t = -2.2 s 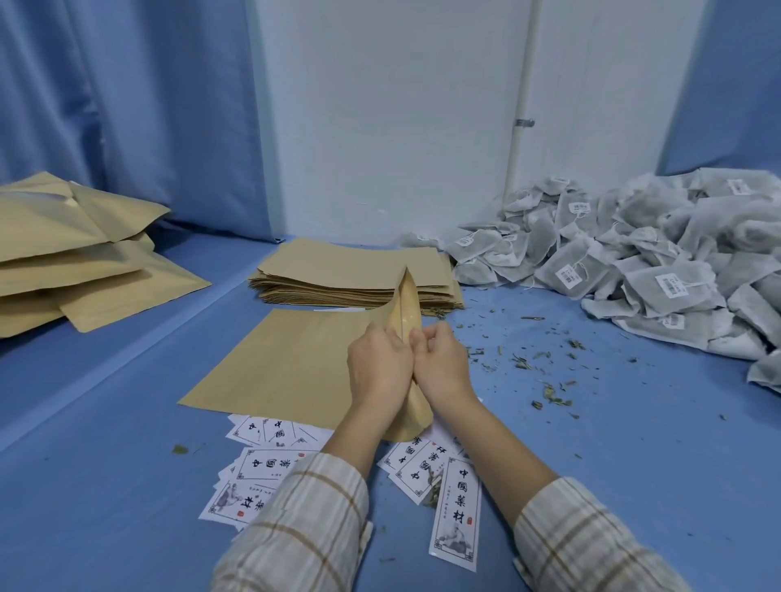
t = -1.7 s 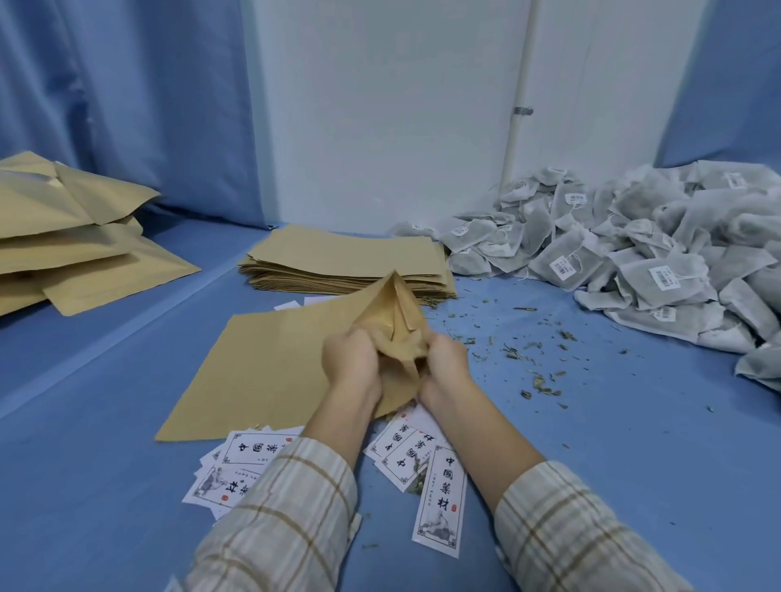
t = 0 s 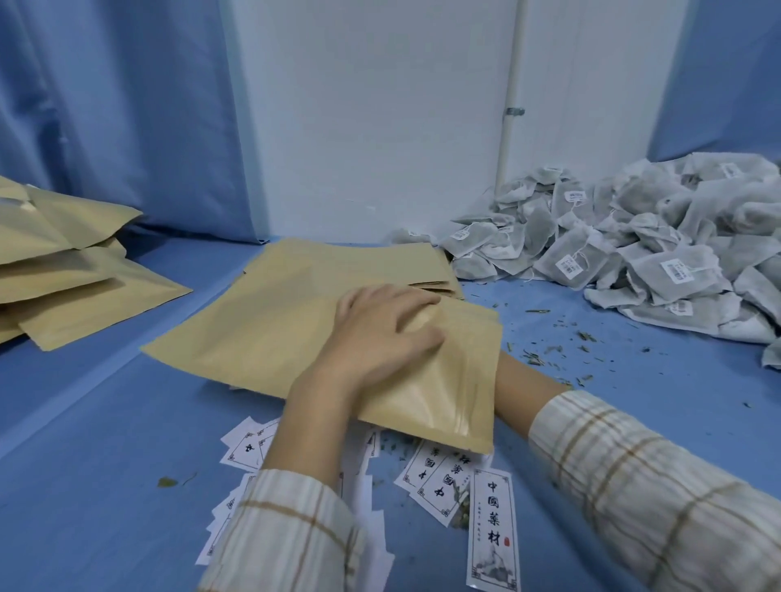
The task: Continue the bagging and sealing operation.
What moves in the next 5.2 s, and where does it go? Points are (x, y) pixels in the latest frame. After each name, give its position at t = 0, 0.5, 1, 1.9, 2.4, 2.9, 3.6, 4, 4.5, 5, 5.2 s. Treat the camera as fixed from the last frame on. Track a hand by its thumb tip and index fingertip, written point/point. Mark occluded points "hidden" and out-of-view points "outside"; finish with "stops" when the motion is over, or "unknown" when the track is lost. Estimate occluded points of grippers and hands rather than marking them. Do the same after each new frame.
kraft paper zip pouch with window: (330, 354) (432, 369) (551, 364) (503, 329) (528, 321) (498, 330) (521, 323) (495, 329) (496, 328) (492, 325) (478, 327)
white herbal sachet: (675, 312) (675, 312) (667, 305) (654, 292) hidden hidden hidden hidden hidden hidden hidden
white herbal sachet: hidden hidden hidden hidden hidden hidden (677, 257) (649, 258) (651, 265) (634, 296) (610, 297)
left hand: (450, 324)/(447, 290) (535, 314)/(518, 278) (693, 351)/(644, 278) (612, 299)/(574, 264) (646, 307)/(607, 261) (618, 302)/(575, 261) (639, 312)/(611, 263) (606, 299)/(565, 258) (612, 290)/(562, 253) (602, 290)/(570, 254) (583, 293)/(549, 260)

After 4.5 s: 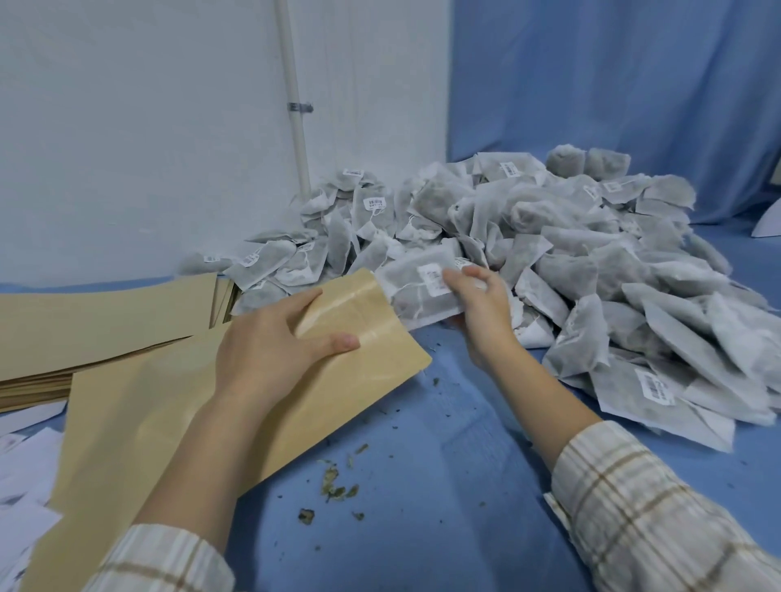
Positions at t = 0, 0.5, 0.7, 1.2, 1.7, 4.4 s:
kraft paper zip pouch with window: (220, 415) (211, 413) (201, 416) (250, 397) (233, 410) outside
white herbal sachet: (421, 287) (406, 328) (392, 327) hidden hidden hidden
white herbal sachet: (490, 301) (490, 301) (490, 301) (490, 301) (467, 301) hidden
left hand: (364, 334)/(325, 284) (358, 332)/(329, 286) (343, 336)/(311, 293) (390, 361)/(361, 289) (380, 348)/(347, 290) outside
right hand: (440, 270)/(451, 271) (404, 294)/(394, 281) (392, 339)/(395, 341) (387, 337)/(388, 338) (464, 308)/(442, 297) outside/(32, 472)

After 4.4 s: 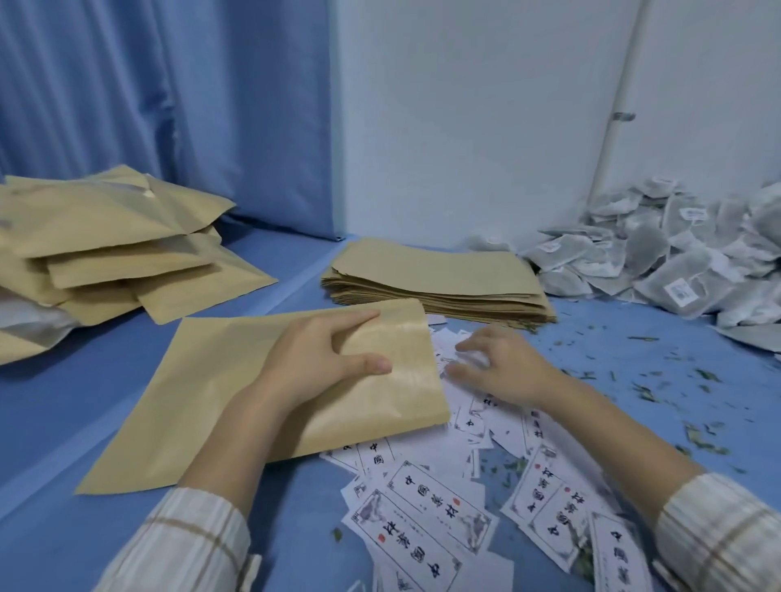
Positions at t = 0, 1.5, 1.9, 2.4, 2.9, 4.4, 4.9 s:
kraft paper zip pouch with window: (275, 391) (291, 397) (347, 330) hidden hidden hidden outside
left hand: (394, 365)/(381, 304) (433, 438)/(444, 310) (451, 354)/(445, 250) (492, 76)/(512, 37) (509, 11)/(504, 25) (542, 67)/(532, 100) (505, 60)/(502, 79)
right hand: (445, 366)/(456, 351) (431, 310)/(425, 316) (441, 248)/(446, 252) outside/(642, 84) (727, 13)/(739, 0) (559, 95)/(578, 85) (603, 86)/(645, 108)

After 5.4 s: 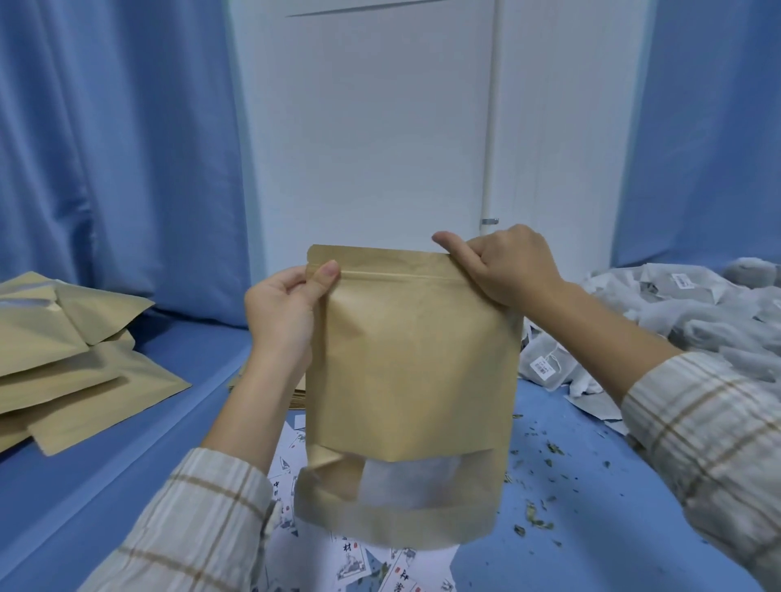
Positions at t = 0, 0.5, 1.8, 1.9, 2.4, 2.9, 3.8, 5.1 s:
kraft paper zip pouch with window: (409, 393) (409, 392) (313, 391) (282, 378) outside outside outside hidden
kraft paper zip pouch with window: (274, 369) (274, 369) (274, 369) (274, 369) (274, 369) (305, 355) (209, 355) (364, 464)
left hand: (335, 261)/(335, 274) (348, 252)/(345, 272) (214, 395)/(255, 402) (143, 401)/(203, 397) (146, 402)/(180, 394) (246, 393)/(255, 408) (299, 360)/(276, 310) (433, 421)/(436, 448)
right hand: (441, 237)/(498, 272) (403, 225)/(454, 267) (378, 381)/(371, 375) (342, 371)/(334, 365) (123, 377)/(122, 398) (271, 401)/(290, 369) (296, 337)/(288, 351) (441, 441)/(433, 441)

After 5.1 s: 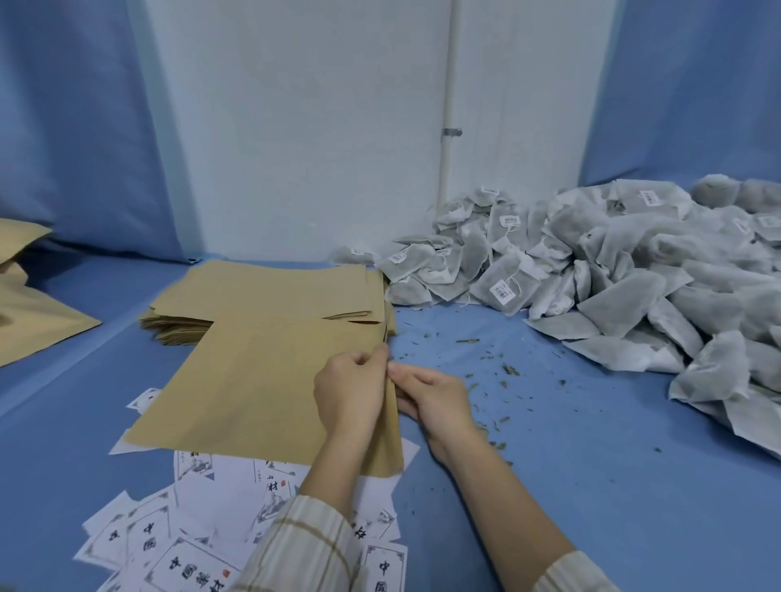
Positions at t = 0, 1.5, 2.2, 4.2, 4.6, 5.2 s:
kraft paper zip pouch with window: (275, 391) (278, 405) (262, 385) (347, 378) (321, 373) (446, 390)
white herbal sachet: (565, 326) (565, 326) (565, 326) (565, 326) (565, 326) (581, 329)
left hand: (378, 345)/(382, 374) (393, 373)/(394, 395) (390, 368)/(390, 377) (485, 353)/(460, 333) (419, 334)/(423, 313) (515, 328)/(516, 317)
right hand: (387, 367)/(379, 368) (429, 371)/(425, 381) (431, 381)/(426, 398) unknown

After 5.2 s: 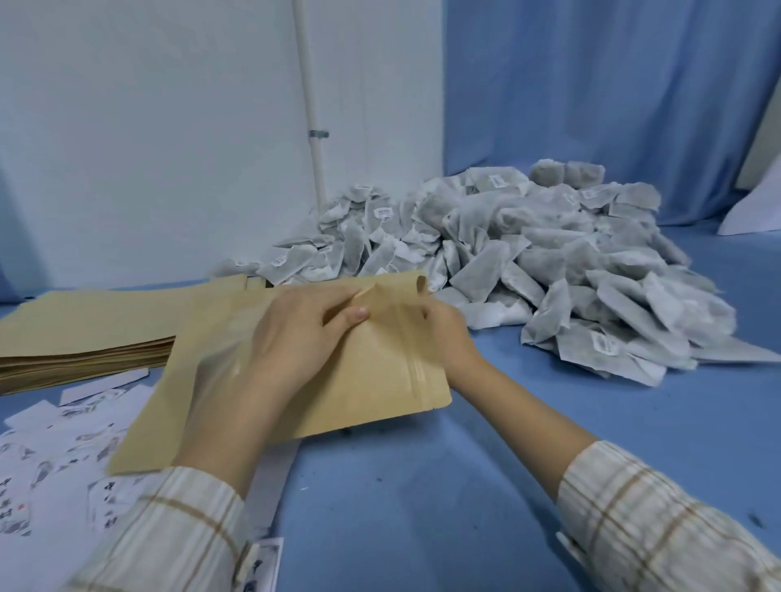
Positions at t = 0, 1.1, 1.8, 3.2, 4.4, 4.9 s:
kraft paper zip pouch with window: (293, 366) (336, 344) (338, 365) (334, 364) (314, 356) (339, 352)
white herbal sachet: (548, 314) (548, 314) (561, 301) hidden hidden hidden
white herbal sachet: (481, 271) (481, 271) (481, 271) (468, 286) (435, 300) hidden
left hand: (364, 298)/(368, 289) (393, 286)/(394, 276) (405, 312)/(410, 306) (399, 301)/(398, 295) (377, 297)/(377, 293) (397, 298)/(395, 296)
right hand: (406, 307)/(398, 306) (444, 331)/(427, 319) (529, 326)/(527, 312) (474, 311)/(474, 278) (418, 316)/(417, 314) (413, 316)/(405, 321)

